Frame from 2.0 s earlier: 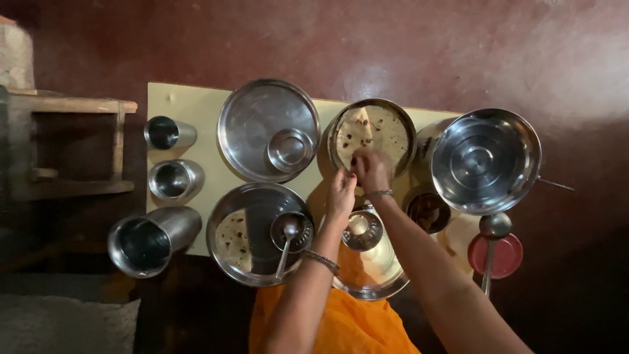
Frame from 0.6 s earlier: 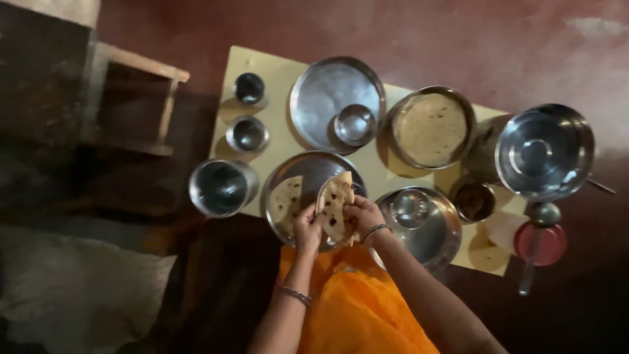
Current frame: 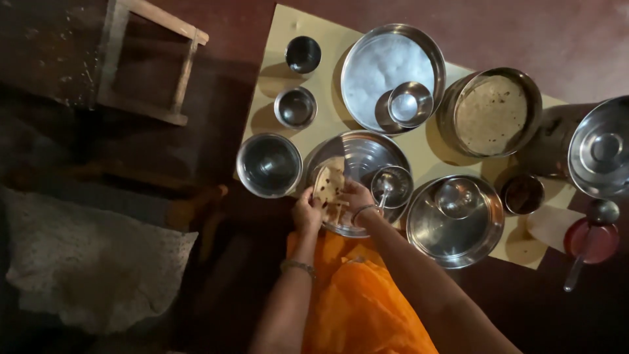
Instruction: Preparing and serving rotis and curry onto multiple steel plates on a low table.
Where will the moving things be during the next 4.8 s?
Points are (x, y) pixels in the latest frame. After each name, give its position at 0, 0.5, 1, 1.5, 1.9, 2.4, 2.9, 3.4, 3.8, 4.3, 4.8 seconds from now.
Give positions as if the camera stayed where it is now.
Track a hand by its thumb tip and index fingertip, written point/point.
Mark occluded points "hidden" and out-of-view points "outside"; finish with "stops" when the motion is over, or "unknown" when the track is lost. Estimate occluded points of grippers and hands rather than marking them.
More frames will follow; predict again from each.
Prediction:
roti: (329, 191) (318, 178) stops
roti: (490, 114) (490, 114) (490, 114) (490, 114) (461, 83) (458, 78) (484, 91) (476, 109) (455, 114) (456, 98) (401, 107)
left hand: (318, 195)/(314, 186) (316, 193)/(307, 178) (343, 182)/(333, 164) (404, 156)/(403, 136) (418, 132)/(410, 111) (420, 123)/(412, 102) (418, 135)/(409, 120) (413, 149)/(404, 136) (405, 151)/(397, 137) (388, 155)/(380, 143) (357, 152)/(354, 142)
right hand: (338, 195)/(335, 183) (333, 187)/(334, 176) (363, 173)/(366, 158) (414, 142)/(417, 128) (418, 110)/(424, 88) (433, 88)/(428, 77) (428, 122)/(429, 118) (419, 139)/(420, 136) (426, 122)/(424, 115) (408, 130)/(414, 128) (375, 137)/(371, 135)

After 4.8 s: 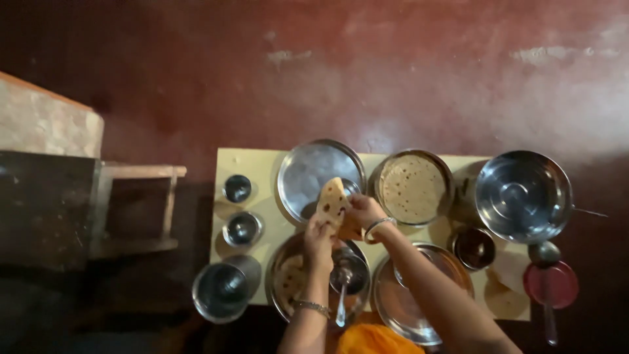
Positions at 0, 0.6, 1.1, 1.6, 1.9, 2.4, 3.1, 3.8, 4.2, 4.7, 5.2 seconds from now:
roti: (333, 203) (323, 175) (320, 175) (308, 193) stops
roti: (413, 188) (413, 188) (413, 188) (413, 188) (413, 188) (419, 178) (417, 189) (409, 194) (398, 201) (419, 232) (440, 287)
left hand: (329, 224)/(327, 213) (319, 194)/(313, 180) (324, 198)/(315, 186) (347, 210)/(331, 190) (383, 218)/(375, 192) (398, 207)/(389, 185) (389, 215)/(378, 194) (390, 223)/(379, 207) (387, 224)/(373, 207) (381, 223)/(381, 207) (387, 263)/(391, 261)
right hand: (342, 209)/(339, 205) (337, 186)/(334, 180) (328, 196)/(330, 185) (355, 202)/(359, 181) (398, 201)/(405, 182) (417, 176)/(425, 159) (399, 208)/(399, 198) (396, 189)/(396, 182) (385, 200)/(386, 195) (385, 223)/(386, 218) (407, 264)/(403, 256)

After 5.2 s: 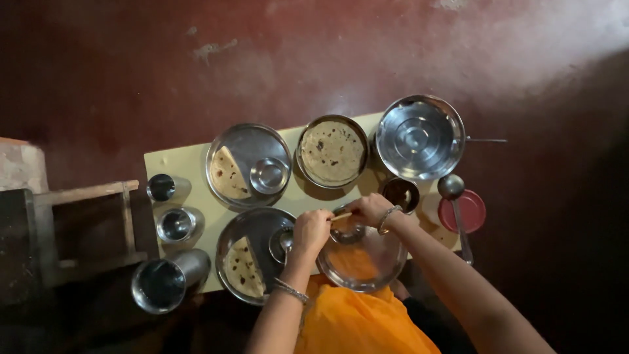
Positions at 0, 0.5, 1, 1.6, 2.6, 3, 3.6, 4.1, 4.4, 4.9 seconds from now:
roti: (341, 216) (350, 239) (348, 259) (336, 258) (174, 232) stops
round steel lid: (420, 138) (420, 138) (420, 138) (420, 138) (420, 138) (420, 138) (420, 138) (298, 157) (304, 160) (287, 158)
left hand: (328, 218)/(332, 216) (332, 236)/(338, 233) (327, 248)/(329, 251) (319, 246)/(320, 247) (330, 240)/(328, 220) (326, 232)/(329, 210) (329, 212)/(326, 193) (318, 194)/(298, 177) (319, 189)/(296, 177) (304, 183)/(279, 173)
right hand: (353, 218)/(349, 212) (361, 234)/(359, 228) (352, 260)/(352, 256) (339, 272)/(345, 243) (328, 242)/(334, 220) (333, 233)/(335, 210) (339, 211)/(341, 188) (348, 178)/(357, 157) (357, 172)/(372, 152) (347, 176)/(360, 155)

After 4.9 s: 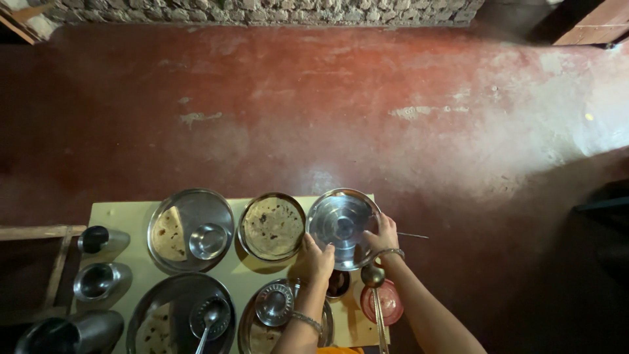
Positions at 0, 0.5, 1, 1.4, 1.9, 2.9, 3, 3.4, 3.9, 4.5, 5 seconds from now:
round steel lid: (343, 229) (292, 236) (280, 247) (293, 235) (300, 224) (278, 220) stops
steel compartment plate: hidden (329, 223) (329, 223) (329, 223) (329, 223) (329, 223) (329, 223) (405, 209) (378, 214) (383, 220) (349, 222)
left hand: (332, 244)/(301, 231) (282, 254)/(256, 243) (265, 259)/(245, 247) (276, 245)/(255, 232) (287, 234)/(265, 219) (340, 268)/(328, 245) (347, 264)/(333, 245) (354, 260)/(338, 242) (349, 252)/(334, 240) (357, 246)/(338, 231) (332, 248)/(313, 229)
right hand: (365, 233)/(377, 212) (320, 241)/(335, 215) (309, 263)/(325, 233) (318, 255)/(334, 230) (320, 249)/(338, 225) (345, 271)/(352, 250) (352, 267)/(357, 246) (355, 255)/(358, 227) (347, 252)/(346, 233) (353, 243)/(351, 231) (363, 232)/(364, 217)

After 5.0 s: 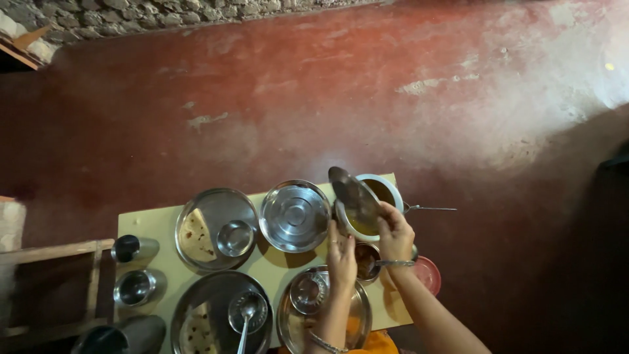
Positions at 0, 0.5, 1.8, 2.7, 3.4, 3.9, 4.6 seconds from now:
steel compartment plate: (355, 197) (318, 228) (316, 215) (309, 207) (311, 200) (335, 214) (335, 214)
steel spoon: (246, 325) (246, 325) (246, 325) (246, 325) (246, 325) (246, 325) (293, 321)
left hand: (351, 236)/(333, 220) (296, 246)/(281, 240) (315, 234)/(297, 221) (317, 241)/(308, 224) (326, 249)/(314, 227) (332, 267)/(320, 248) (299, 321)/(281, 310)
right hand: (380, 218)/(380, 204) (350, 237)/(350, 224) (346, 235)/(355, 225) (342, 232)/(353, 218) (340, 237)/(348, 224) (335, 258)/(335, 244) (311, 317)/(307, 305)

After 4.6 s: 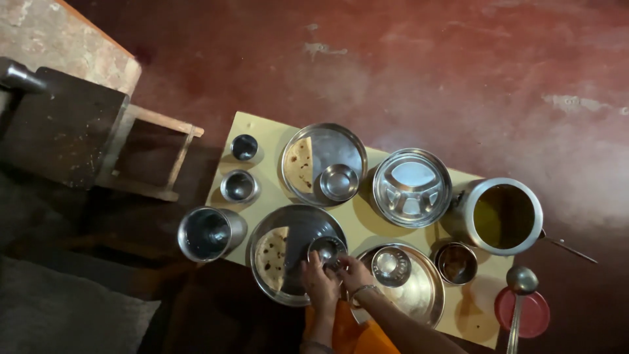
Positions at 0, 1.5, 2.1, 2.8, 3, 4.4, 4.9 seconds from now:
steel spoon: (332, 264) (404, 227) (421, 224) (418, 236) stops
small fluted steel bowl: (327, 252) (327, 252) (327, 252) (336, 260) (332, 255) (465, 307) (494, 294)
steel ladle: (518, 308) (518, 308) (518, 308) (518, 308) (518, 308) (518, 308) (510, 321)
left hand: (328, 267)/(317, 250) (383, 244)/(385, 236) (395, 244)/(395, 234) (334, 271)/(319, 259) (330, 269)/(318, 257) (426, 298)/(421, 265) (442, 290)/(437, 255)
right hand: (339, 270)/(339, 259) (390, 240)/(393, 229) (406, 239)/(409, 228) (351, 263)/(356, 241) (348, 264)/(352, 241) (444, 305)/(457, 287) (476, 309)/(481, 303)

